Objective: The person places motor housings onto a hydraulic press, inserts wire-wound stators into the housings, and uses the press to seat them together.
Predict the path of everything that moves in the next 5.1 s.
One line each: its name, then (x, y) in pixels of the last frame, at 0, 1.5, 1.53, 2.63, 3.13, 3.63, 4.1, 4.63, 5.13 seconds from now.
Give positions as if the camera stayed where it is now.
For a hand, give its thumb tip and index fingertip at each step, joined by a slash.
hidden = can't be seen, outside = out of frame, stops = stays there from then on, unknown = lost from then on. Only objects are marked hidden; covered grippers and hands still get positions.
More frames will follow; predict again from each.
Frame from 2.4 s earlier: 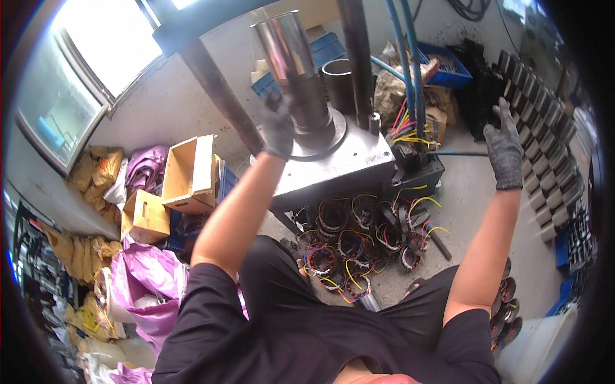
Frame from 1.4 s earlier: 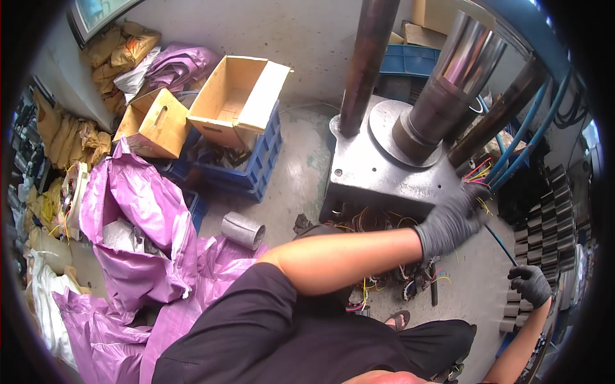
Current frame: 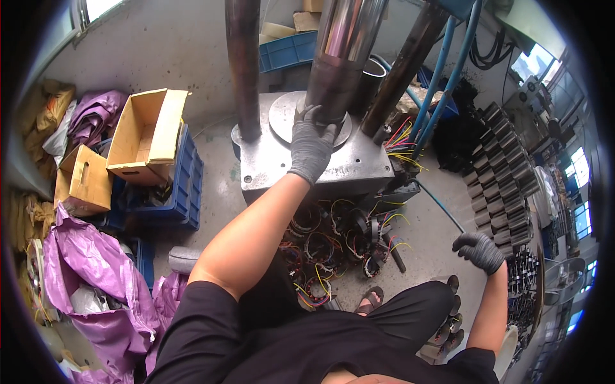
blue press lever with ball knob: (442, 207) (441, 208) (441, 208) (463, 178) (441, 207) stops
right hand: (461, 251)/(456, 248) (462, 254)/(457, 252) (462, 254)/(457, 253) (507, 152)/(511, 136) (461, 250)/(457, 245) (460, 250)/(461, 250) (461, 245)/(464, 250) (462, 243)/(463, 249) (461, 249)/(457, 245)

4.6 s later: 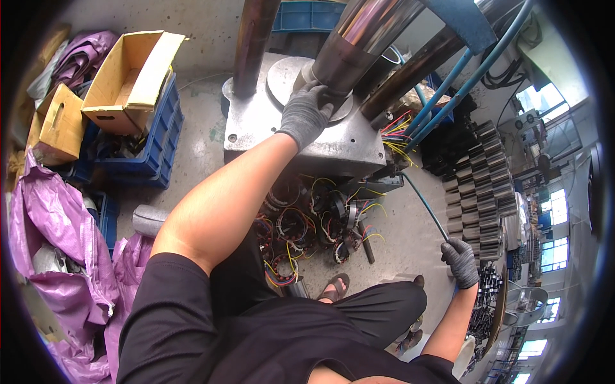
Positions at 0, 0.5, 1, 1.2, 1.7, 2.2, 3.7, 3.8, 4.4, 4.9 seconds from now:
dark metal pressing sleeve: (342, 63) (339, 66) (338, 66) (340, 68) (337, 68) (337, 69) (335, 70) (337, 71) (336, 71) (336, 76)
blue press lever with ball knob: (428, 207) (427, 207) (428, 206) (429, 205) (427, 206) (427, 205) (428, 205) (429, 204) (429, 204) (449, 190)
right hand: (443, 246)/(443, 252) (441, 252)/(437, 247) (446, 252)/(438, 245) (450, 249)/(443, 243) (441, 256)/(434, 252) (444, 252)/(437, 248) (445, 252)/(438, 246) (452, 245)/(446, 237) (449, 249)/(442, 242) (496, 187)/(499, 180)

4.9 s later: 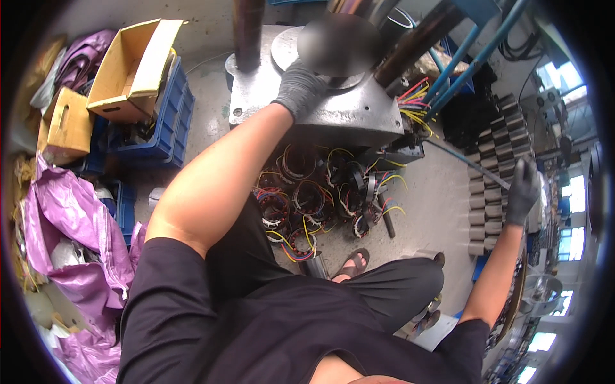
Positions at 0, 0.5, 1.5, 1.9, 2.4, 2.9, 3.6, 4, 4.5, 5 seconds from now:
shiny steel motor housing: (360, 8) (360, 8) (360, 8) (360, 8) (360, 8) (358, 1) (384, 67) (366, 135) (366, 140) (365, 142)
dark metal pressing sleeve: (340, 40) (340, 40) (340, 40) (340, 40) (340, 40) (340, 40) (360, 33) (377, 90) (389, 104) (351, 86)
blue press lever with ball knob: (471, 162) (477, 140) (479, 140) (480, 145) (464, 174) (471, 182) (481, 193) stops
left hand: (335, 71)/(328, 59) (292, 98)/(287, 82) (347, 140)/(351, 125) (354, 138)/(357, 123) (370, 123)/(367, 109) (362, 100)/(356, 83) (339, 63)/(345, 64) (350, 80)/(346, 66) (406, 91)/(387, 84) (374, 67)/(360, 61)
right hand: (520, 162)/(524, 156) (522, 109)/(538, 104) (515, 111)/(527, 106) (519, 120)/(521, 125) (493, 179)/(504, 158) outside (378, 110)/(370, 80) (368, 159)/(372, 150) (376, 159)/(379, 154) (391, 172)/(383, 169)

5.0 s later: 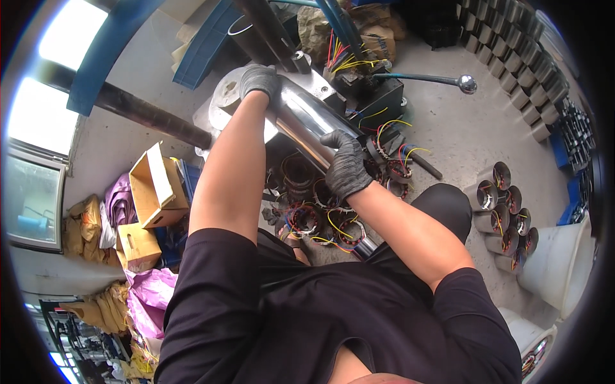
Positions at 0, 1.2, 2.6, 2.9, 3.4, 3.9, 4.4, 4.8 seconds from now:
shiny steel motor housing: (309, 128) (402, 180) (456, 272) (454, 268) (516, 251) (534, 241) (547, 248) hidden
dark metal pressing sleeve: (272, 98) (290, 103) (265, 100) (264, 104) (259, 106) (262, 107) (277, 103) (296, 108)
left hand: (273, 70)/(266, 74) (269, 67)/(263, 68) (245, 63)/(245, 73) (243, 67)/(243, 76) (238, 71)/(236, 79) (241, 70)/(240, 81) (254, 82)/(255, 77) (259, 94)/(256, 88)
right hand: (325, 139)/(317, 142) (411, 159)/(403, 156) (469, 273)/(481, 277) (450, 276)/(448, 275) (507, 262)/(508, 260) (540, 238)/(536, 238) (517, 227)/(514, 223) (382, 161)/(379, 144)

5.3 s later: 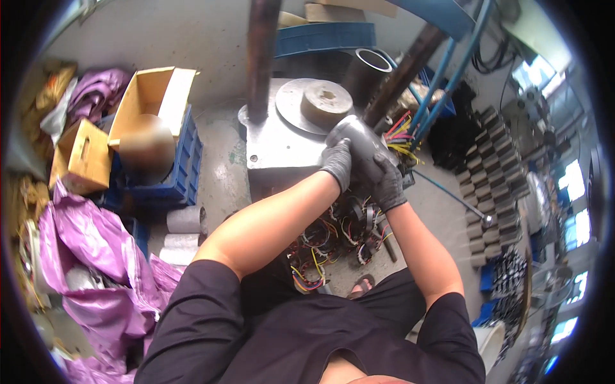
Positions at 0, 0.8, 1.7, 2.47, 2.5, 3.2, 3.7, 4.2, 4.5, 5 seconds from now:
dark metal pressing sleeve: (361, 146) (351, 84) hidden hidden hidden hidden hidden hidden hidden (341, 79)
shiny steel motor housing: (324, 290) (324, 290) (324, 290) (332, 302) (333, 301) (341, 285) (347, 272) stops
wire-wound stator with colored leads: (310, 276) (310, 276) (310, 276) (310, 276) (310, 276) (310, 276) (310, 276) (319, 271) (340, 246) (367, 200)
left hand: (346, 138)/(345, 143) (336, 96)/(355, 101) (318, 109)/(319, 103) (332, 123)/(322, 120) (333, 124)/(324, 120) (344, 131)/(335, 126) (349, 133)/(341, 133) (347, 145)/(340, 142) (357, 190)/(354, 177) (359, 194)/(358, 176)
right hand: (375, 156)/(364, 148) (348, 95)/(355, 93) (351, 72)/(350, 64) (323, 300)/(318, 293) (325, 299)/(320, 293) (342, 281)/(345, 276) (338, 266)/(351, 250) (334, 251)/(338, 255) (353, 225)/(353, 231) (453, 161)/(448, 141)

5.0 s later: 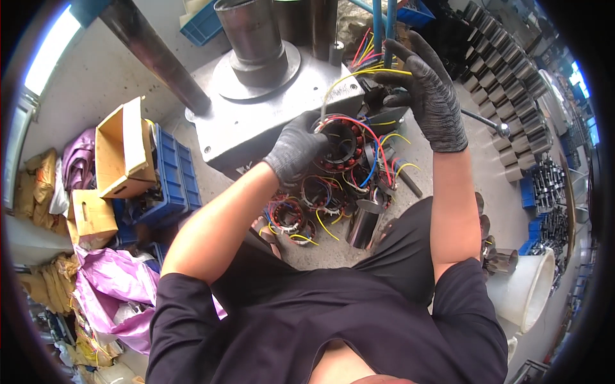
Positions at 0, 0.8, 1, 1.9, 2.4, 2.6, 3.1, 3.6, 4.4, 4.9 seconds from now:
wire-wound stator with colored leads: (338, 144) (354, 72) (347, 73) (326, 82) (274, 105) (266, 108) (287, 106) (280, 104) (283, 104) (282, 118)
left hand: (327, 141)/(324, 120) (328, 101)/(326, 87) (317, 99)/(320, 79) (331, 104)/(340, 89) (340, 106)/(325, 77) (334, 96)/(316, 67) (331, 106)/(333, 85) (329, 106)/(327, 88) (341, 116)/(348, 97) (338, 116)/(329, 93)
right hand: (418, 58)/(406, 36) (402, 86)/(364, 69) (397, 85)/(364, 70) (393, 83)/(357, 80) (380, 120)/(349, 91) (398, 99)/(357, 84) (402, 88)/(361, 83) (371, 121)/(339, 94) (371, 120)/(340, 98) (355, 141)/(338, 98)

